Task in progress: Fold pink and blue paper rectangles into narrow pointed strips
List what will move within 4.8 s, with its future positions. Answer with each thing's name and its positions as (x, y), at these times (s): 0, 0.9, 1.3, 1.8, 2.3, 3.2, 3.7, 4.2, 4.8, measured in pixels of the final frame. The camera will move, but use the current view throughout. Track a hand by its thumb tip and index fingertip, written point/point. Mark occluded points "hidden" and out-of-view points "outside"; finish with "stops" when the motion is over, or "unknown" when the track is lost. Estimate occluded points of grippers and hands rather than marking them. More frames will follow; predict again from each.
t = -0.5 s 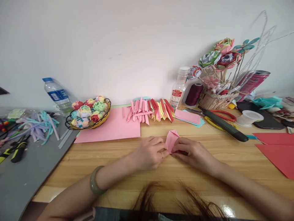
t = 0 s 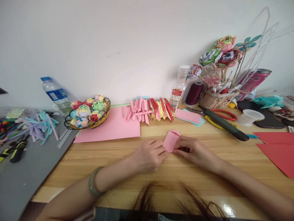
pink paper folded into a pointed strip: (171, 142) (169, 140) (169, 139) (170, 141) (170, 145) (178, 157) stops
left hand: (165, 156)/(167, 154) (165, 154)/(166, 154) (166, 153)/(169, 150) (169, 153)/(167, 151) (165, 151)/(167, 147) (162, 151)/(169, 151) (165, 149)/(169, 147) stops
right hand: (174, 149)/(175, 154) (173, 145)/(175, 149) (172, 145)/(175, 149) (175, 144)/(175, 148) (174, 152)/(172, 155) (175, 142)/(174, 144) (176, 147)/(172, 147) (176, 149)/(173, 149) (177, 150)/(170, 149)

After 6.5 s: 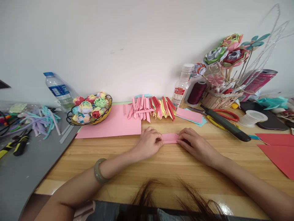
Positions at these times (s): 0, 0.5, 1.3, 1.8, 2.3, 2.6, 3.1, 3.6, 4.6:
pink paper folded into a pointed strip: (170, 139) (170, 139) (169, 138) (169, 139) (169, 139) (169, 139) (164, 149) (167, 140) (168, 137)
left hand: (164, 142)/(163, 143) (163, 140)/(162, 142) (163, 141)/(160, 143) (163, 140)/(166, 141) (162, 145)/(162, 144) (158, 145)/(159, 146) (167, 145)/(169, 142) (163, 145)/(163, 140) (161, 138)/(160, 139)
right hand: (179, 140)/(179, 143) (177, 139)/(180, 142) (178, 139)/(180, 141) (180, 140)/(176, 141) (186, 146)/(177, 145) (188, 145)/(180, 146) (177, 152)/(164, 150) (179, 142)/(173, 138) (178, 139)/(176, 140)

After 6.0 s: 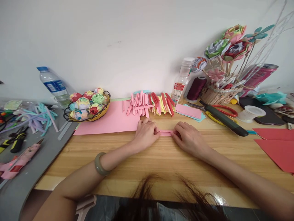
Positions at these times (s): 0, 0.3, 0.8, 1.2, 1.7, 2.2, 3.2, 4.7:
left hand: (159, 133)/(157, 133) (159, 132)/(162, 133) (163, 141)/(170, 135) (162, 142)/(168, 136) (161, 143)/(168, 138) (160, 143)/(169, 139) (151, 140)/(165, 139) (162, 141)/(164, 143)
right hand: (173, 133)/(176, 135) (176, 132)/(176, 133) (178, 139)/(171, 133) (174, 156)/(169, 133) (173, 160)/(168, 133) (173, 159)/(168, 133) (174, 158)/(167, 134) (178, 138)/(171, 133)

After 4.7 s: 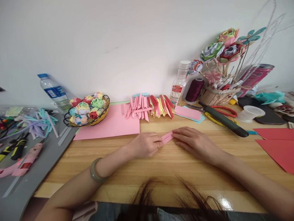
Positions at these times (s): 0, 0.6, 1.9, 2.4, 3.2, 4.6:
pink paper folded into a pointed strip: (167, 138) (166, 145) (164, 145) (170, 145) (171, 141) (171, 142)
left hand: (162, 144)/(164, 146) (161, 148)/(165, 150) (160, 147)/(165, 150) (163, 150)/(167, 150) (167, 154)/(172, 154) (158, 151)/(173, 150)
right hand: (177, 141)/(171, 136) (170, 149)/(166, 145) (169, 145)/(169, 147) (176, 142)/(178, 145) (179, 140)/(176, 138) (176, 135)/(177, 136)

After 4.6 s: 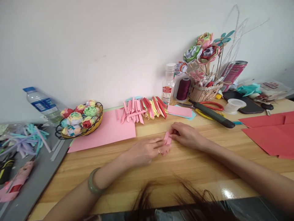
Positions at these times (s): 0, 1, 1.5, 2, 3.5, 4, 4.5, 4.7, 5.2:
pink paper folded into a pointed strip: (167, 142) (167, 143) (164, 143) (162, 142) hidden (165, 143) (131, 116) (119, 112) (122, 115)
left hand: (155, 152)/(169, 149) (161, 155)/(165, 153) (161, 146)/(158, 147) (156, 141)/(155, 142) (161, 144)/(160, 146) (159, 143)/(154, 146) (129, 119)/(131, 119) (118, 114)/(116, 114) (119, 120)/(121, 119)
right hand: (171, 134)/(172, 135) (170, 133)/(169, 136) (169, 144)/(170, 146) (168, 138)/(169, 141) (168, 145)/(168, 149) (172, 142)/(169, 144) (190, 122)/(181, 121) (189, 117)/(182, 114) (187, 116)/(186, 111)

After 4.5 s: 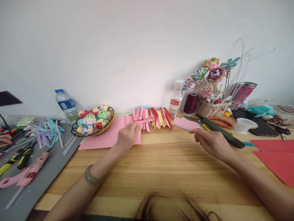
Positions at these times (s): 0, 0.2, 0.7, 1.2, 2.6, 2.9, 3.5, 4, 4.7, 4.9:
pink paper folded into a pointed strip: (139, 123) (128, 118) (131, 121) (130, 120) hidden hidden hidden hidden hidden hidden
pink paper rectangle: (186, 124) (186, 124) (186, 124) (187, 123) (166, 147) (166, 150) (166, 149) (166, 144) stops
left hand: (137, 126)/(138, 126) (127, 119)/(125, 120) (127, 125)/(128, 125) (129, 123)/(130, 116) (160, 152)/(161, 153) (157, 150)/(160, 151) (160, 152)/(159, 148) (160, 145)/(157, 143) (157, 145)/(157, 145) (156, 145)/(157, 145)
right hand: (196, 136)/(187, 134) (195, 130)/(188, 127) (194, 130)/(192, 125) (198, 131)/(195, 131) (176, 150)/(175, 153) (176, 148)/(176, 151) (173, 148)/(175, 146) (174, 143)/(175, 144) (176, 141)/(178, 147) (177, 142)/(178, 146)

